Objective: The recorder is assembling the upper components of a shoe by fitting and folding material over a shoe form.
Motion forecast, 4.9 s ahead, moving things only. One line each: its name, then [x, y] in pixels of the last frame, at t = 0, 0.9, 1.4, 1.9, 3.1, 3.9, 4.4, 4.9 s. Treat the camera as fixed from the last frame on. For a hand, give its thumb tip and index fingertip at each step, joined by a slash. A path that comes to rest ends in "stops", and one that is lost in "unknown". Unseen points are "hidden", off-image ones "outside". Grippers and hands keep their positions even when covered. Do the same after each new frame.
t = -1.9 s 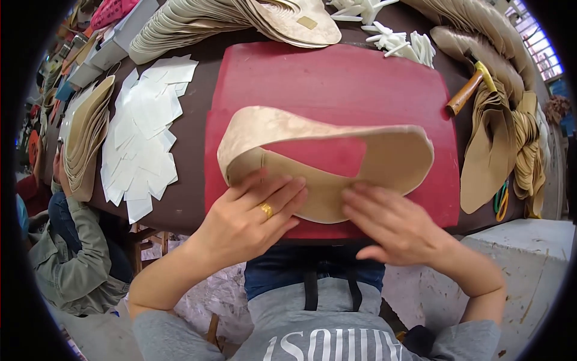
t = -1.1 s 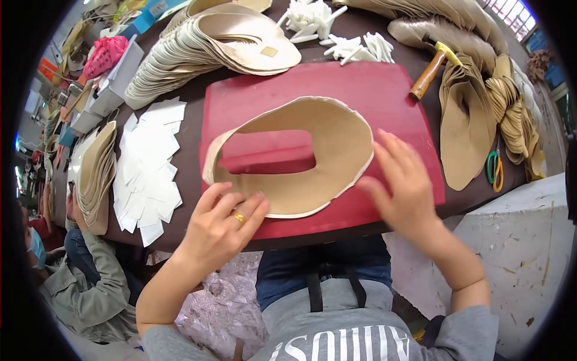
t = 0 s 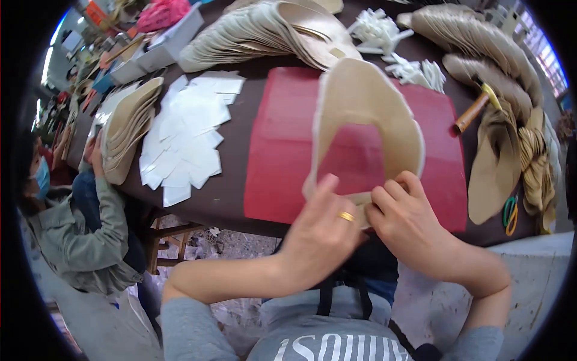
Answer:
cream shoe upper with tan lining: [368, 135] [114, 100] [118, 75] [118, 75] outside hidden hidden hidden
stack of tan-lined shoe uppers: [129, 129] [129, 129] [129, 129] [129, 129] outside hidden hidden hidden
cream satin shoe upper: [317, 36] [317, 36] [318, 29] outside [389, 145] [396, 169] [335, 148] [335, 148]
left hand: [352, 222]/[345, 214] [112, 133]/[110, 133] [196, 78]/[196, 45] [267, 36]/[276, 17] outside [337, 176]/[337, 134] [165, 183]/[161, 164] [173, 154]/[168, 140]
right hand: [377, 216]/[380, 213] [373, 178]/[371, 166] [314, 35]/[318, 24] outside [438, 67]/[428, 61] [377, 43]/[363, 42] [187, 130]/[184, 122] [184, 119]/[186, 117]

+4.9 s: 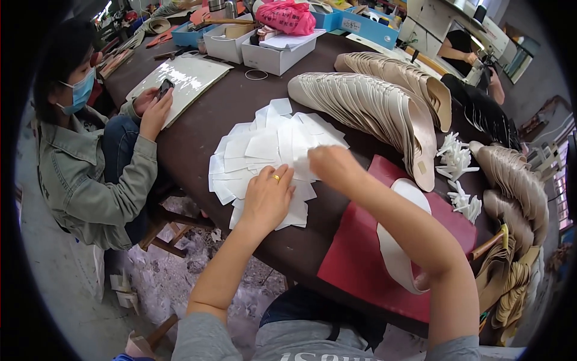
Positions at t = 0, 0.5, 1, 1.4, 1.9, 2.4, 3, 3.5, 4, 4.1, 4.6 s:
cream satin shoe upper: [398, 239] [398, 239] [398, 239] [398, 239] [398, 239] [398, 239] [398, 239] [439, 209] [451, 204] stops
white notched reinforcement sheet: [298, 149] [362, 119] [417, 182] [385, 231] [409, 221] [410, 260] [447, 239] [505, 261] [521, 251] [524, 252] [522, 257]
white notched reinforcement sheet: hidden hidden hidden hidden [404, 214] [331, 235] hidden hidden hidden hidden hidden
left hand: [294, 188]/[292, 169] [331, 186]/[323, 171] [357, 209]/[365, 201] [372, 212]/[373, 214] [360, 228]/[367, 224] [341, 190]/[332, 176] [414, 255]/[414, 237] [460, 273]/[471, 238] [489, 270]/[501, 244] [492, 273]/[505, 249] [503, 261]/[500, 256]
right hand: [318, 159]/[320, 158] [417, 127]/[405, 121] [467, 198]/[460, 187] [453, 223]/[459, 197] [435, 223]/[446, 187] [421, 245]/[419, 236] [463, 252]/[465, 239] [488, 273]/[487, 265] [509, 263]/[527, 252] [510, 261]/[527, 249] [517, 262]/[532, 250]

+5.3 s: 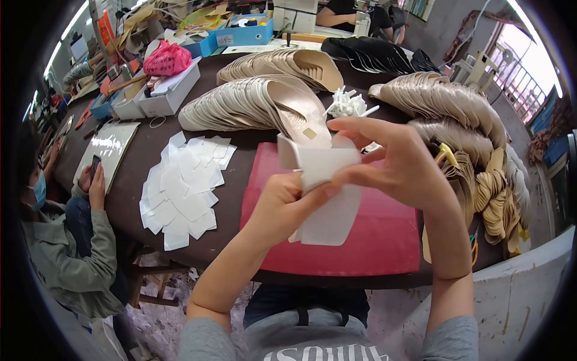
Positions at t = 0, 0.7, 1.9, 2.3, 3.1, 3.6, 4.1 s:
cream satin shoe upper: [302, 162] [319, 152] [324, 181] [299, 222] [311, 200] [379, 174] [382, 185]
white notched reinforcement sheet: [329, 190] [327, 189] [322, 199] [341, 207] hidden hidden [394, 186]
small white foam stick: hidden hidden hidden hidden hidden [395, 136] [410, 192]
left hand: [334, 193]/[333, 191] [339, 169]/[340, 156] [308, 197]/[311, 188] [328, 206]/[350, 197] [313, 158]/[297, 142] [348, 200]/[361, 193] [368, 182]/[377, 171]
right hand: [349, 166]/[345, 142] [346, 196]/[344, 192] [349, 191]/[345, 187] [367, 176]/[362, 174] [429, 145]/[414, 140] [400, 139]/[396, 137] [418, 193]/[420, 176]

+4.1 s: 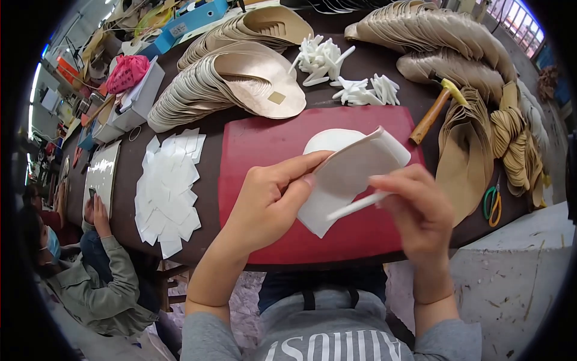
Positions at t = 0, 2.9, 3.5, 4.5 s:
cream satin shoe upper: [347, 171] [316, 186] [316, 186] [290, 184]
small white foam stick: [359, 205] [406, 224] hidden hidden
tan shoe lining: [466, 162] [466, 162] [456, 146] [340, 213]
left hand: [305, 185]/[323, 162] [400, 224]/[418, 209] [436, 160]/[440, 158] [322, 247]/[310, 231]
right hand: [383, 195]/[383, 168] [481, 205]/[488, 196] [492, 139]/[486, 129] [370, 235]/[370, 222]

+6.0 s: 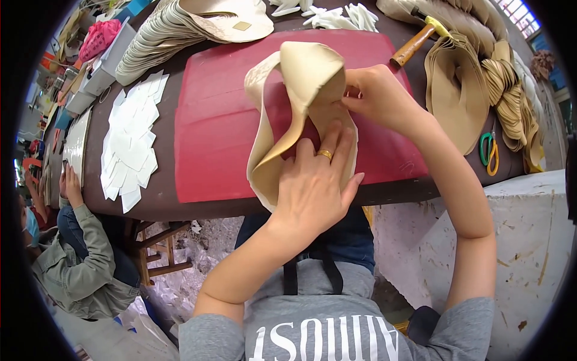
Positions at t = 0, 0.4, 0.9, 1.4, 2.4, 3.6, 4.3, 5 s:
cream satin shoe upper: [261, 117] [262, 112] [251, 111] [324, 102] [317, 101] [371, 58] [264, 127] [271, 134]
tan shoe lining: [302, 117] [294, 127] [273, 133] [352, 71] [350, 64] [403, 70] [267, 140] [263, 145]
left hand: [345, 177]/[339, 137] [340, 183]/[331, 147] [323, 177]/[320, 147] [333, 139]/[324, 124] [349, 111]/[350, 97] [373, 96]/[366, 91] [213, 175]/[213, 140] [225, 168]/[223, 138]
right hand: [348, 103]/[339, 92] [341, 111]/[334, 96] [356, 99]/[348, 87] [365, 84]/[364, 80] [373, 84]/[371, 77] [399, 84]/[411, 92] [285, 153]/[265, 137] [292, 148]/[282, 133]

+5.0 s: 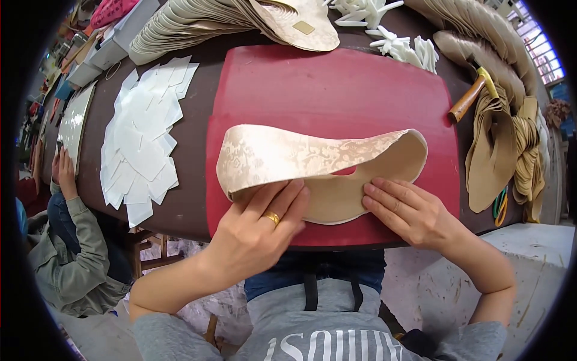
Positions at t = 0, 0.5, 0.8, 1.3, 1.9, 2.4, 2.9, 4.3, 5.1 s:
cream satin shoe upper: [316, 161] [315, 155] [318, 148] [331, 124] [344, 120] [315, 182] [152, 101] [92, 156] [92, 156]
tan shoe lining: [335, 194] [326, 184] [344, 168] [332, 114] [346, 98] [327, 159] [151, 87] [90, 146] [90, 146]
white notched reinforcement sheet: hidden hidden hidden hidden hidden hidden hidden [101, 156] [71, 195]
left hand: [297, 222]/[307, 191] [296, 241]/[290, 197] [282, 242]/[288, 206] [287, 269]/[298, 261] [315, 253]/[311, 248] [351, 294]/[330, 292] [136, 304]/[122, 301] [118, 212]/[109, 190] [97, 199]/[93, 185]
right hand: [379, 213]/[374, 197] [341, 172]/[354, 158] [311, 234]/[310, 190] [380, 256]/[377, 249] [380, 248]/[379, 243] [402, 304]/[402, 269] [417, 176]/[413, 141] [153, 163]/[138, 155] [90, 198]/[86, 198]

